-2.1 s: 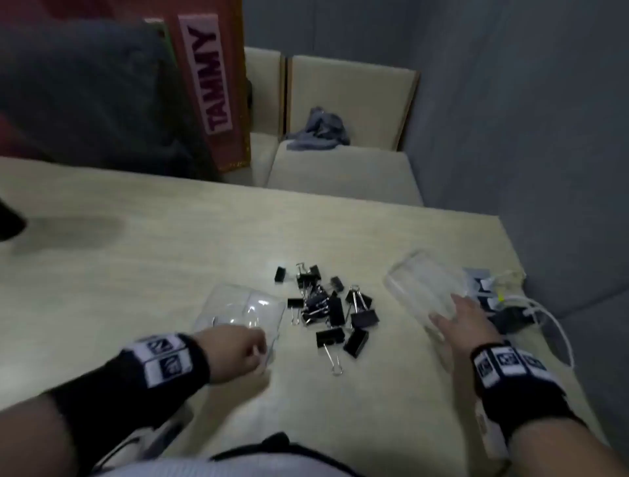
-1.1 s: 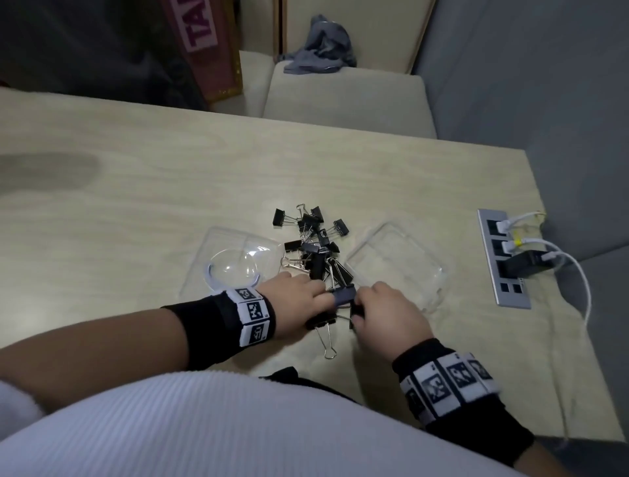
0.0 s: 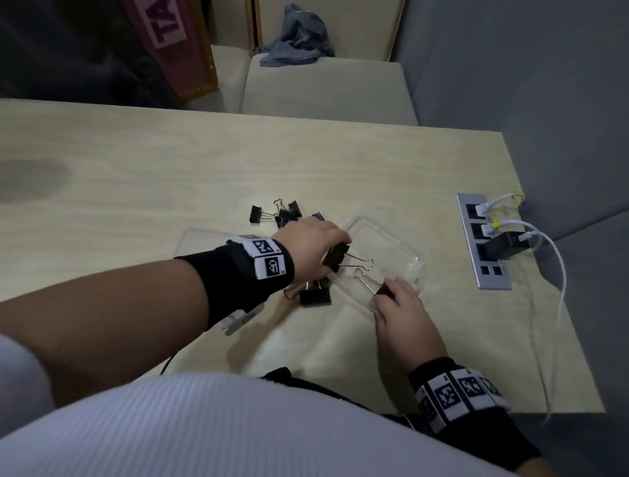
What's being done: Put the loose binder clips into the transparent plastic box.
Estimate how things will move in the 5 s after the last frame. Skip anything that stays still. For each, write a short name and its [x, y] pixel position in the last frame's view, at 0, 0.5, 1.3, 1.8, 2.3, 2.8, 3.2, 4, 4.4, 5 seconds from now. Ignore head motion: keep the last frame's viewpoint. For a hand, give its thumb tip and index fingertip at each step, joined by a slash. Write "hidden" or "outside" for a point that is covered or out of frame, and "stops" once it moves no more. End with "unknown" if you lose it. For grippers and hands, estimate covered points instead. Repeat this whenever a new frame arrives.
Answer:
large black binder clip: [384, 292] [348, 283] [385, 296] stops
large black binder clip: [314, 296] [314, 296] [306, 323] [355, 311] [371, 281] [376, 283] [376, 284] [375, 284] hidden hidden
large black binder clip: [311, 282] [311, 282] [311, 282] [311, 282] [311, 282] [311, 282] [311, 282] [316, 326] [391, 296] [380, 283]
large black binder clip: [287, 260] [291, 261] [277, 277] [279, 288] [318, 272] [347, 253] [347, 248] [342, 250] [345, 247] [345, 255]
left hand: [329, 267]/[348, 237] [289, 265]/[303, 243] [288, 284]/[282, 267] [277, 285]/[281, 279] [325, 279]/[334, 273] [319, 264]/[339, 263] [318, 274]/[341, 260] [309, 277]/[345, 250] [325, 277]/[356, 260] [287, 263]/[305, 240]
right hand: [383, 317]/[377, 313] [343, 318]/[343, 302] [312, 346]/[309, 320] [345, 313]/[351, 303] [371, 297]/[374, 286] [377, 314]/[378, 300] [374, 312]/[375, 299] [331, 322]/[318, 298] [376, 305]/[395, 278] [372, 292]/[394, 268]

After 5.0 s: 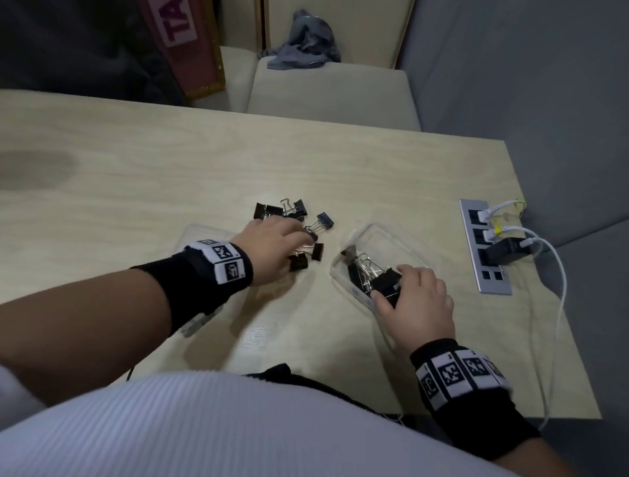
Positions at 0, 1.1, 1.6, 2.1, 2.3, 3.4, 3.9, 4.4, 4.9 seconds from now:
transparent plastic box: [382, 269] [382, 269] [382, 269] [385, 270] [376, 270] [352, 269] stops
small black binder clip: [259, 210] hidden [276, 229] [273, 228] [317, 234] hidden [361, 253] hidden hidden
small black binder clip: hidden [282, 300] [282, 300] [282, 300] [282, 300] [390, 261] [390, 258] stops
small black binder clip: [274, 210] [275, 210] hidden hidden hidden hidden hidden [267, 242] [255, 220]
left hand: [293, 261]/[310, 239] [262, 241]/[281, 215] [265, 239]/[274, 225] [280, 235]/[277, 218] [322, 242]/[326, 223] [348, 233]/[367, 219] [314, 249]/[325, 249] [262, 252]/[265, 240] [263, 229]/[255, 219]
right hand: [376, 292]/[397, 269] [316, 316]/[314, 303] [370, 286]/[371, 274] [394, 289]/[421, 272] [381, 298]/[405, 281] [389, 268]/[383, 250] [369, 263]/[373, 249] [314, 243]/[314, 227] [305, 249]/[293, 240]

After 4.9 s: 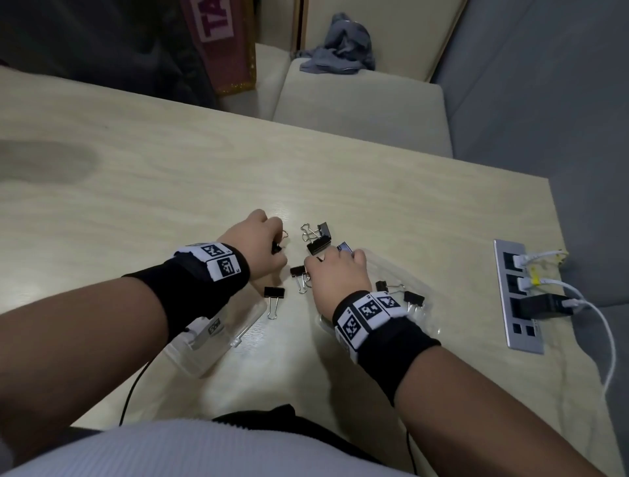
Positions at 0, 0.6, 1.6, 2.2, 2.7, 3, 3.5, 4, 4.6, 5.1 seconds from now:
small blue-black binder clip: [344, 248] [344, 248] [344, 248] [344, 248] [344, 248] [337, 250] [325, 253] [416, 284] hidden hidden
small black binder clip: [324, 230] [324, 230] [324, 230] [324, 230] [324, 230] [324, 230] [324, 230] [324, 230] [324, 230] [312, 243]
small black binder clip: [318, 244] [318, 244] [318, 244] [318, 244] [318, 244] [318, 244] [318, 244] [318, 244] [299, 224] [290, 260]
small black binder clip: [274, 292] hidden [285, 293] [339, 267] hidden hidden hidden hidden hidden hidden
small black binder clip: hidden hidden [315, 278] [416, 298] [388, 283] hidden hidden hidden hidden hidden
small black binder clip: [320, 259] [398, 278] hidden hidden hidden hidden hidden hidden hidden hidden
small black binder clip: [298, 271] [298, 271] [298, 271] [298, 271] [298, 271] [298, 280] [299, 276] [363, 282] hidden hidden
small black binder clip: [277, 246] [343, 257] hidden hidden hidden hidden hidden hidden hidden hidden
left hand: [284, 254]/[276, 241] [340, 269]/[348, 249] [281, 318]/[283, 284] [345, 270]/[345, 259] [310, 263]/[324, 251] [289, 284]/[297, 270] [296, 285]/[295, 274] [363, 267]/[363, 247] [293, 250]/[301, 236] [286, 266]/[286, 251]
right hand: [326, 281]/[314, 268] [395, 279]/[394, 272] [334, 280]/[329, 277] [407, 293]/[416, 286] [388, 284]/[397, 273] [338, 258]/[340, 245] [329, 256]/[328, 247] [403, 281]/[408, 280] [361, 251]/[361, 239] [328, 247]/[322, 240]

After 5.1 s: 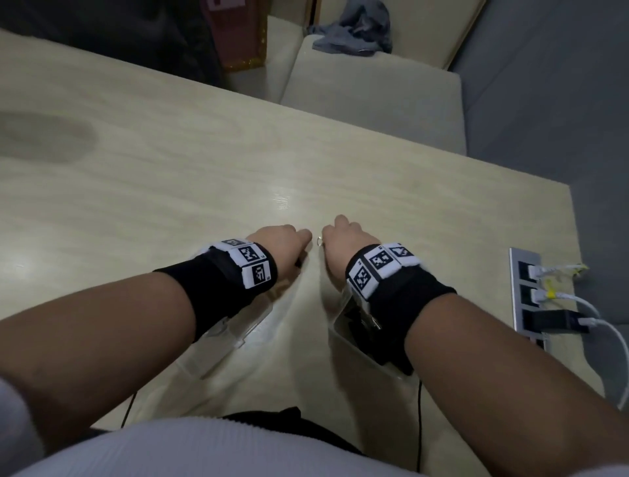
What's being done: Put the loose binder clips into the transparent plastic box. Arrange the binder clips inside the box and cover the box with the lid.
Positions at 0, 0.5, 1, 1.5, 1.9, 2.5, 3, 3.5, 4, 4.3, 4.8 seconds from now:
transparent plastic box: [375, 329] [375, 329] [396, 336] [393, 336] [390, 339] [391, 346] [390, 350] [395, 359] stops
transparent lid with handle: [226, 329] [226, 329] [226, 329] [226, 329] [226, 329] [223, 325] [259, 302] [281, 287] [297, 262] [337, 266] [387, 315]
small black binder clip: [321, 241] [393, 249] [436, 320] hidden hidden hidden hidden hidden hidden hidden hidden
small black binder clip: [300, 261] [334, 273] [410, 317] [392, 324] hidden hidden hidden hidden hidden hidden hidden
left hand: [295, 265]/[295, 249] [324, 261]/[332, 259] [362, 297]/[384, 278] [347, 323]/[362, 293] [284, 274]/[293, 244] [236, 260]/[228, 250] [252, 290]/[249, 252] [263, 327]/[264, 294] [281, 303]/[272, 265] [313, 302]/[311, 260] [375, 333]/[375, 295]
right hand: [339, 247]/[332, 239] [390, 255]/[385, 246] [428, 328]/[438, 306] [385, 340]/[408, 307] [390, 335]/[416, 302] [396, 331]/[422, 301] [396, 332]/[420, 304] [453, 336]/[444, 324] [454, 337]/[436, 329] [448, 336]/[430, 330] [445, 337]/[426, 340]

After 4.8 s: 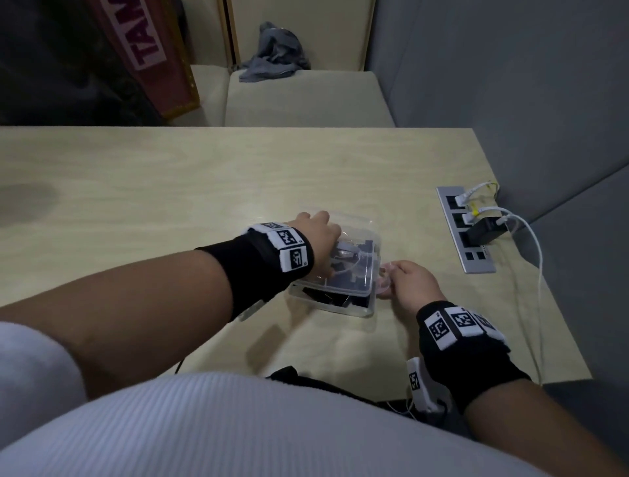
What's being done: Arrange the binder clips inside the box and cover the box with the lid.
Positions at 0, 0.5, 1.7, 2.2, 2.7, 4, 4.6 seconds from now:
transparent lid with handle: [336, 258] [315, 232] [277, 227] [269, 228] [268, 229] [252, 228] [256, 230]
left hand: [331, 276]/[324, 247] [318, 254]/[301, 232] [289, 248]/[264, 230] [282, 249]/[257, 230] [282, 249]/[256, 231] [269, 245]/[240, 232] [271, 246]/[242, 235]
right hand: [393, 266]/[380, 274] [388, 258]/[397, 249] [354, 287]/[349, 265] [330, 286]/[320, 265] [340, 282]/[342, 275] [328, 265]/[320, 264] [338, 274]/[325, 275]

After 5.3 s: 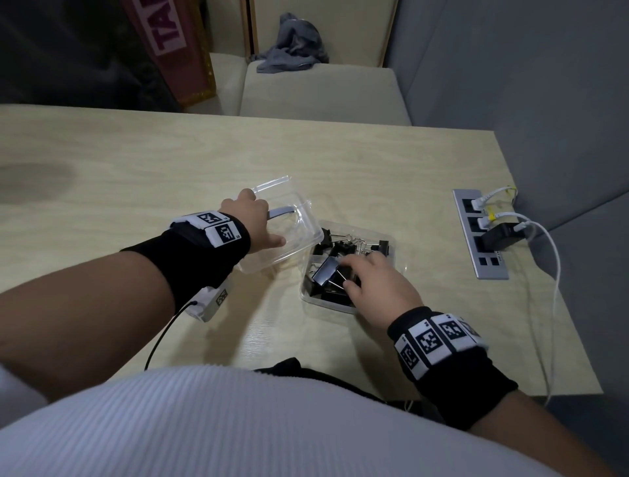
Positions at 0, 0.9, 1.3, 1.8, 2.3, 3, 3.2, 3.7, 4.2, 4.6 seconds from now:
transparent lid with handle: [275, 224] [285, 224] [285, 223] [287, 223] [288, 219] [358, 267] [359, 270] [353, 250] [294, 209] [289, 209]
left hand: [285, 241]/[258, 225] [294, 243]/[268, 225] [294, 244]/[268, 226] [297, 243]/[271, 226] [298, 239]/[271, 221] [351, 291]/[343, 260] [358, 295]/[355, 262] [351, 273]/[337, 245] [305, 226]/[275, 212] [299, 228]/[271, 213]
right hand: [346, 280]/[342, 259] [330, 310]/[344, 251] [333, 309]/[336, 257] [338, 303]/[349, 246] [324, 309]/[334, 248] [421, 271]/[418, 261] [406, 270]/[409, 260] [407, 262]/[407, 254] [320, 270]/[312, 247] [322, 261]/[319, 252]

